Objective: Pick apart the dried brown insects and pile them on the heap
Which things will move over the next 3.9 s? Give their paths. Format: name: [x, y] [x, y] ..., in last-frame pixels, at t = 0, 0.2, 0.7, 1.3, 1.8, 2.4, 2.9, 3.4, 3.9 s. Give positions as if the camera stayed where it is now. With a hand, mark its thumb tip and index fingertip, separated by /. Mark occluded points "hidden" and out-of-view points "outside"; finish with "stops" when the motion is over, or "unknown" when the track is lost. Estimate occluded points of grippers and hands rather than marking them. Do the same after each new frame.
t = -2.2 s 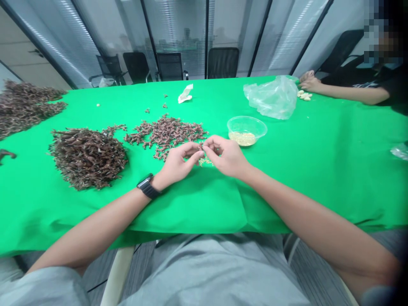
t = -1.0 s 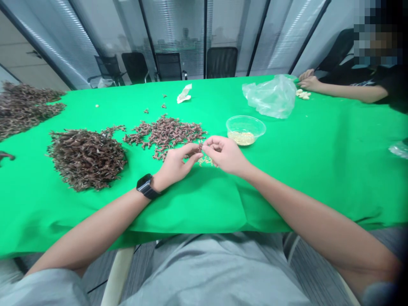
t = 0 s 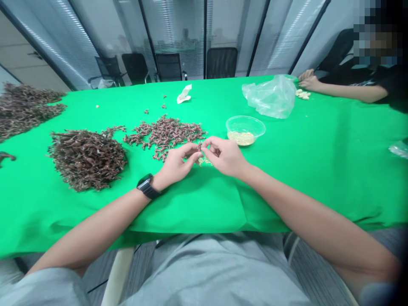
right hand: [202, 151]/[204, 152] [198, 149]/[205, 153] [204, 150]/[202, 148] [201, 149]/[212, 152] [204, 149]/[202, 148] [200, 147]/[204, 151] [202, 145]/[207, 148] [203, 149]/[203, 150] [201, 148]/[210, 152]

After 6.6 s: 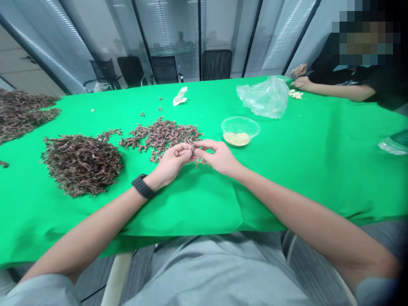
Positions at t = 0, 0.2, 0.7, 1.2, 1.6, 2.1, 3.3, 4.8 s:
right hand: [195, 151]/[192, 147] [193, 153]/[190, 148] [196, 153]/[190, 146] [192, 155]/[188, 152] [192, 157]/[191, 159] [196, 155]/[190, 150] stops

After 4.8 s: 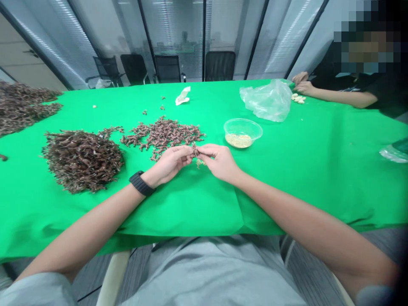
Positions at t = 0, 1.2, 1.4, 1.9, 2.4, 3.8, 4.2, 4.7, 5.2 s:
right hand: [197, 156]/[190, 152] [196, 155]/[190, 152] [197, 156]/[190, 153] [197, 157]/[190, 158] [194, 160]/[190, 165] [197, 158]/[189, 160] [197, 157]/[189, 158] [197, 158]/[192, 154] [191, 158]/[196, 163]

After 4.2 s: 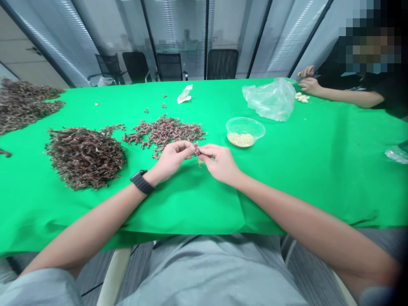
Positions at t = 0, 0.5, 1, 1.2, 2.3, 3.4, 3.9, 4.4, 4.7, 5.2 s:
right hand: [199, 156]/[190, 157] [199, 157]/[193, 153] [193, 156]/[197, 162] [192, 156]/[197, 161] [194, 154]/[196, 161] [191, 160]/[198, 168] [191, 161]/[196, 167] [191, 161]/[197, 167] [191, 162]/[196, 167] [195, 155]/[197, 163]

